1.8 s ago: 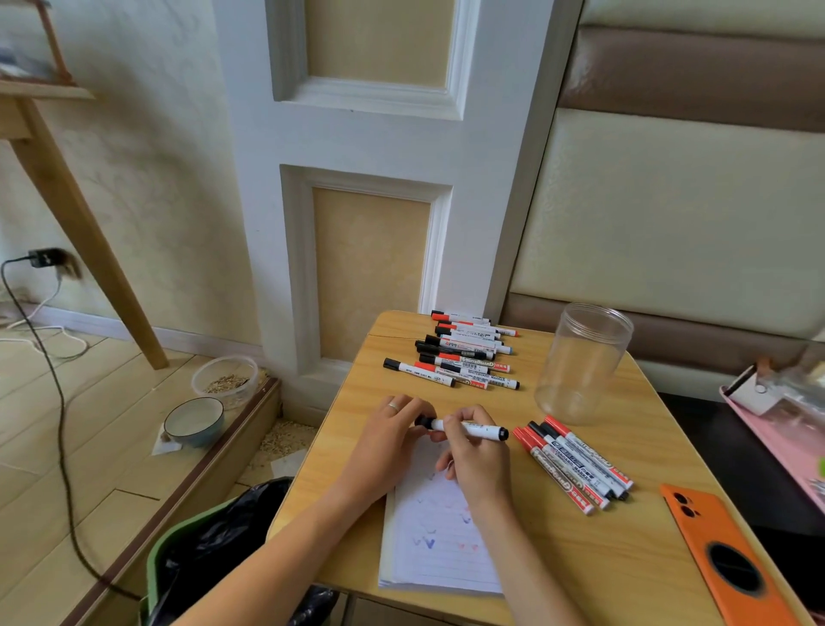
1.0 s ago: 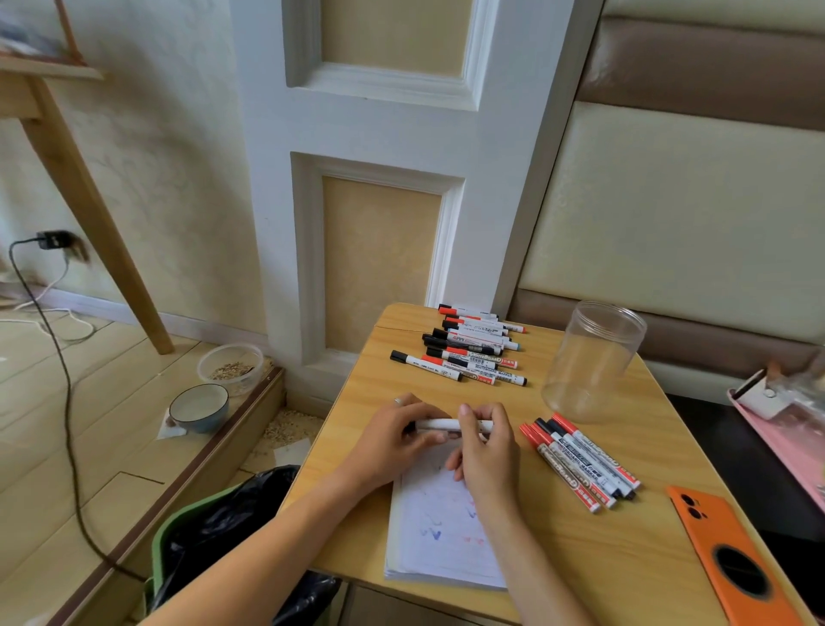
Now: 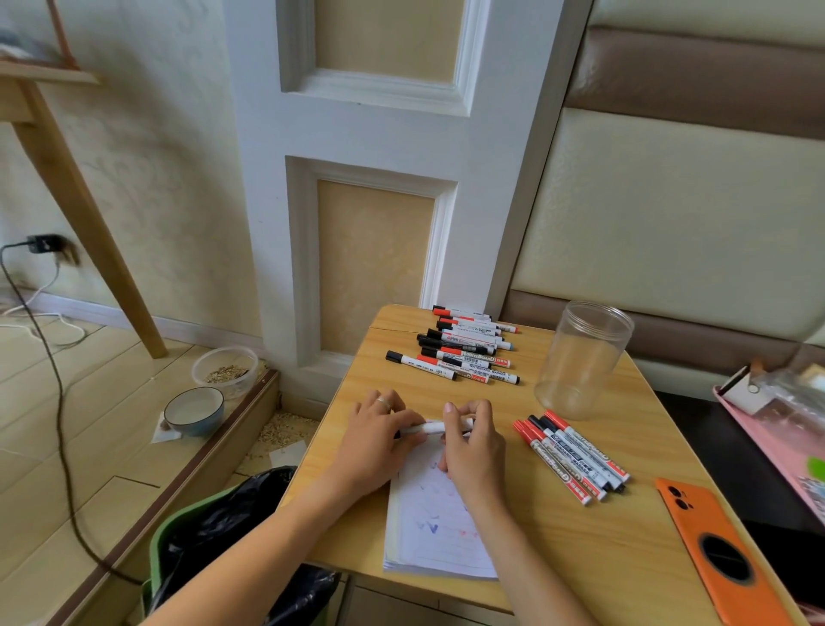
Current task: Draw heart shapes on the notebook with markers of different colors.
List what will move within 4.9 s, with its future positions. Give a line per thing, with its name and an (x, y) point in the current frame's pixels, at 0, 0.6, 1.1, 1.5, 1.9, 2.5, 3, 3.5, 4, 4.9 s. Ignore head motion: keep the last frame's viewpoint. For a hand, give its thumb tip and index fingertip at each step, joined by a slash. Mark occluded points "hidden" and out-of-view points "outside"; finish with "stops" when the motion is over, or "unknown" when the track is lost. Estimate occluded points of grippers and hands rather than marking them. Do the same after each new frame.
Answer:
white marker with black cap: (434, 427) (257, 462) hidden hidden hidden hidden hidden hidden hidden hidden
black whiteboard marker: (421, 365) (421, 365) (421, 365) (421, 365) (421, 365) (423, 367) (443, 434) (431, 446) (434, 447) (440, 445)
black marker cap: (393, 356) (393, 356) (393, 356) (393, 356) (393, 356) (400, 357) (418, 430) (422, 443) (417, 439) (433, 403)
left hand: (423, 429)/(424, 421) (232, 487)/(228, 484) (244, 471)/(237, 471) (427, 444)/(422, 406) (434, 450)/(422, 405) (435, 450)/(425, 408) (429, 445)/(423, 410) (420, 433)/(415, 449) (411, 431)/(412, 444) (412, 422)/(415, 404)
right hand: (451, 406)/(459, 416) (439, 423)/(437, 433) (437, 427)/(435, 435) (444, 417)/(437, 424) (450, 376)/(444, 373) (440, 375)/(441, 371) (451, 443)/(442, 430) (426, 451)/(431, 452) (429, 451)/(438, 451) (434, 442)/(439, 441)

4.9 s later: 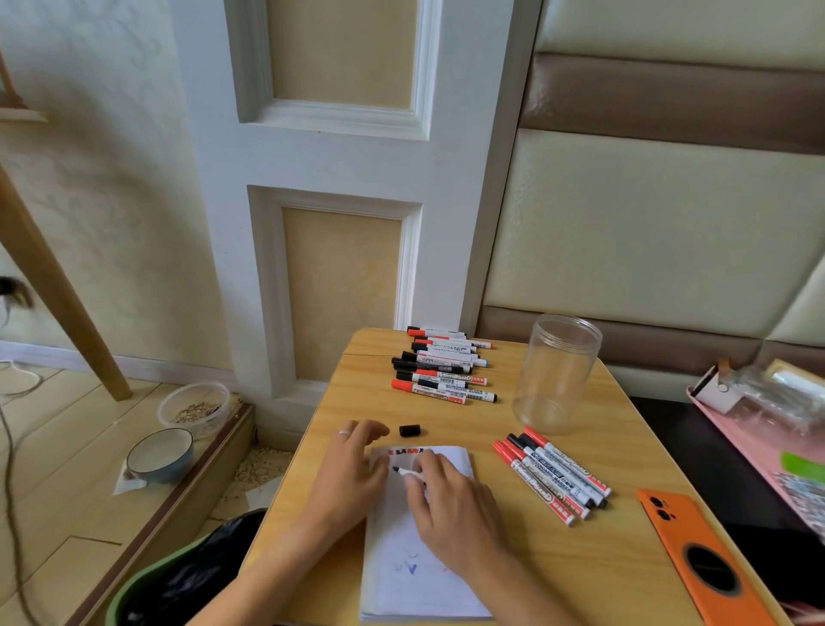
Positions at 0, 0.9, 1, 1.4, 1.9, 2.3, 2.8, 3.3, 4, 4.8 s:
black whiteboard marker: (415, 476) (467, 432) (466, 428) (464, 427) (465, 429) stops
left hand: (387, 453)/(390, 433) (438, 537)/(450, 482) (438, 536)/(455, 483) (435, 536)/(459, 492) stops
right hand: (409, 474)/(415, 472) (435, 420)/(440, 425) (434, 420)/(437, 422) (434, 428)/(448, 435) (433, 424)/(445, 434) (431, 423)/(450, 435) (434, 428)/(451, 440) stops

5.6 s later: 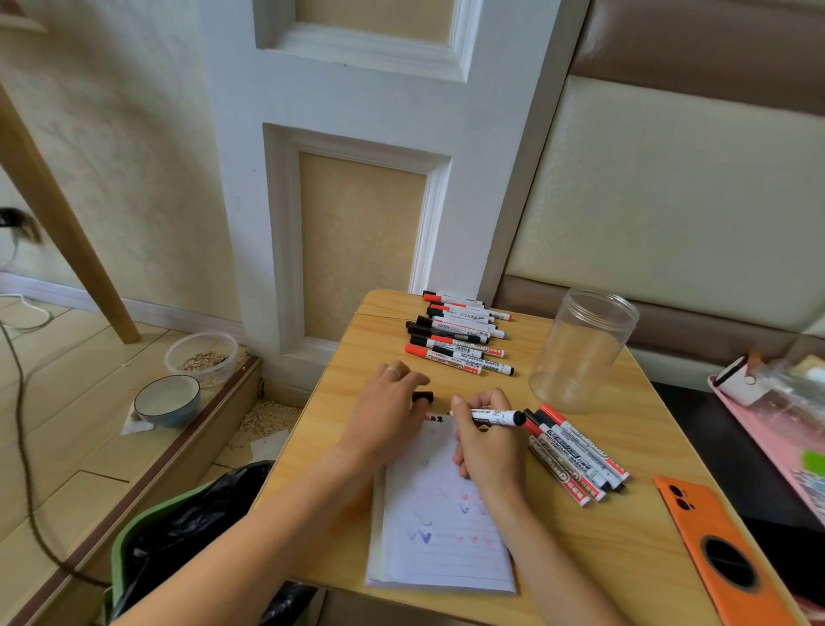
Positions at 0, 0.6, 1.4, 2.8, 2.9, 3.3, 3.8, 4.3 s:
black whiteboard marker: (489, 416) (481, 424) (447, 413) (425, 411) (424, 410) (498, 436) (516, 440) hidden
black marker cap: (423, 396) (413, 400) (408, 405) (391, 401) (391, 399) (471, 409) (495, 417) hidden
left hand: (425, 394)/(428, 375) (408, 407)/(418, 392) (426, 408)/(428, 401) (413, 464)/(409, 430) (410, 474)/(413, 453) (429, 479)/(415, 448) (432, 468)/(431, 438) (428, 456)/(435, 441)
right hand: (457, 398)/(469, 416) (454, 401)/(454, 407) (463, 400)/(463, 411) (431, 416)/(441, 414) (437, 416)/(442, 413) (516, 465)/(515, 444) (528, 470)/(531, 454) (472, 364)/(465, 356)

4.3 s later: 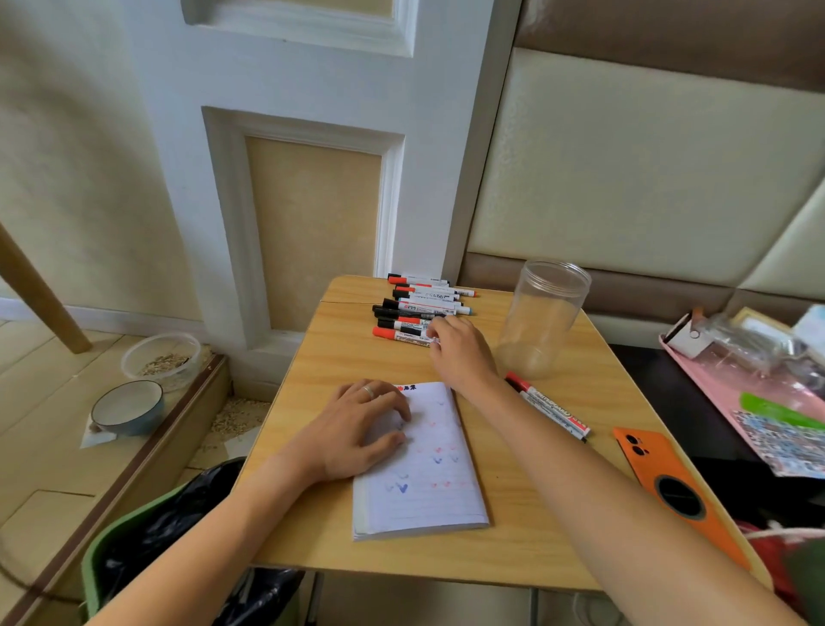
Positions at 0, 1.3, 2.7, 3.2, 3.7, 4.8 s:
red whiteboard marker: (405, 337) (412, 411) (406, 422) (404, 424) (431, 393) (457, 367)
red marker cap: (383, 332) (396, 409) (372, 394) (386, 371) (381, 376) (381, 376)
left hand: (402, 432)/(407, 417) (388, 402)/(386, 410) (373, 386)/(373, 395) (388, 368)/(390, 361) (403, 445)/(415, 411) (421, 462)/(441, 419)
right hand: (439, 341)/(432, 334) (405, 413)/(410, 408) (398, 421)/(407, 416) (400, 427)/(409, 426) (438, 403)/(429, 394) (426, 368)/(434, 378)

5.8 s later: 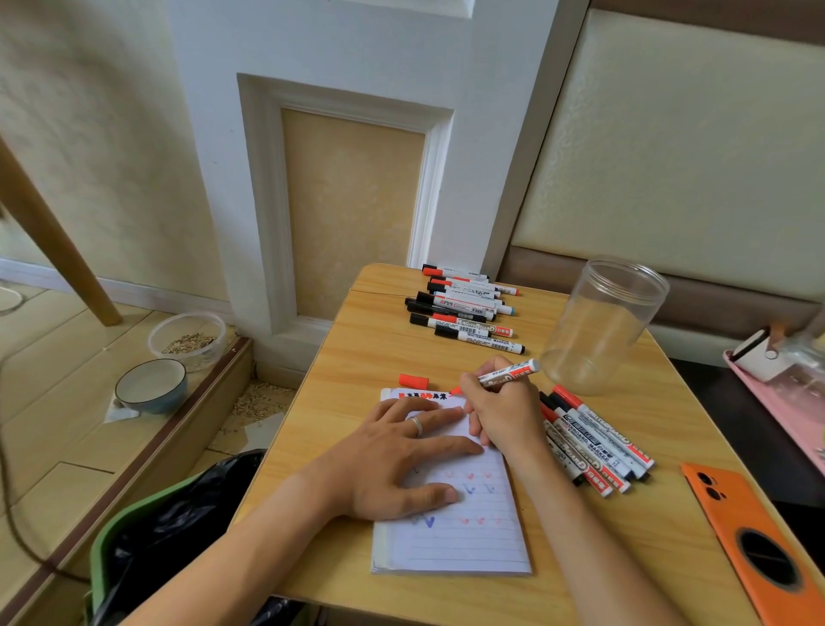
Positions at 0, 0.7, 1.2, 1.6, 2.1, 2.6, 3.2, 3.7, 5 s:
red whiteboard marker: (498, 378) (498, 378) (499, 379) (497, 382) (465, 410) (476, 417) (456, 400) (429, 407) (493, 425)
red marker cap: (414, 381) (414, 381) (414, 381) (414, 381) (416, 382) (407, 384) (406, 395) (387, 403) (463, 400)
left hand: (455, 488)/(481, 437) (455, 488)/(483, 438) (455, 488)/(483, 438) (457, 487)/(474, 438) (409, 374)/(414, 352) (397, 383)/(412, 377) (427, 398)/(428, 390) (433, 410)/(436, 393) (415, 417)/(421, 380)
right hand: (464, 376)/(471, 386) (464, 379)/(472, 389) (464, 380)/(473, 391) (464, 372)/(471, 383) (439, 392)/(441, 394) (442, 393)/(445, 398) (473, 373)/(478, 379) (437, 394)/(438, 402) (501, 429)/(503, 424)

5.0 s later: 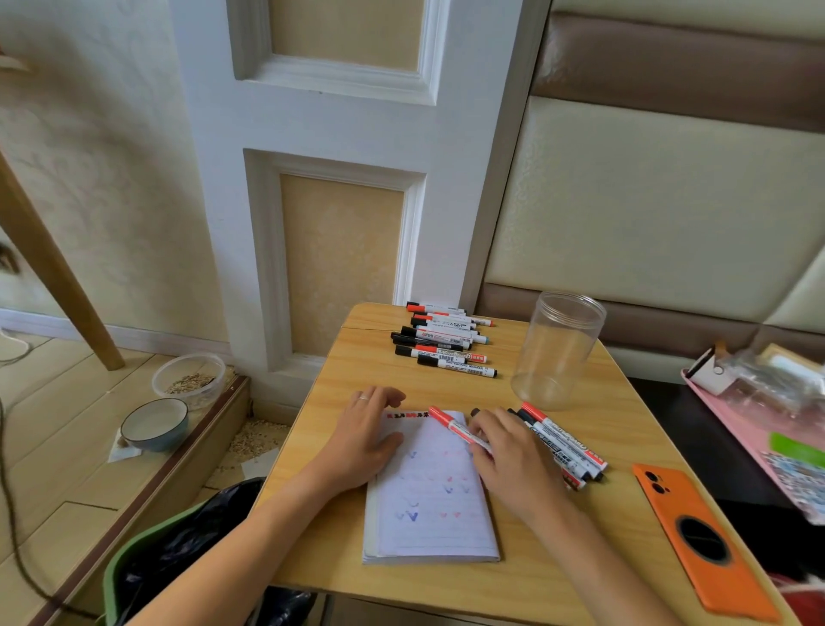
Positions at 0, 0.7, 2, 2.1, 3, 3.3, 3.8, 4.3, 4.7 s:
red whiteboard marker: (462, 432) (474, 408) (505, 443) (505, 443) (505, 443) (505, 443) (505, 443) (505, 443) hidden
red marker cap: (438, 416) (470, 414) (473, 417) (473, 417) (473, 417) (473, 417) (473, 417) hidden hidden
black whiteboard marker: (456, 367) (456, 367) (421, 430) (420, 430) (416, 436) (421, 439) (420, 442) (448, 408) (451, 399)
black marker cap: (428, 360) (428, 360) (410, 427) (410, 428) (404, 431) (381, 403) (402, 395) stops
left hand: (399, 434)/(404, 401) (395, 430)/(429, 429) (403, 416)/(411, 429) (405, 412)/(406, 430) (407, 418)/(404, 435) (387, 401)/(391, 406) (408, 389)/(405, 382) (409, 449)/(419, 431) (424, 461)/(446, 444)
right hand: (473, 439)/(474, 435) (484, 409)/(487, 409) (419, 433)/(421, 434) (417, 434)/(420, 435) (403, 441)/(409, 428) (405, 436)/(419, 427) (409, 434)/(415, 421) (452, 417)/(444, 404) (460, 388)/(446, 364)

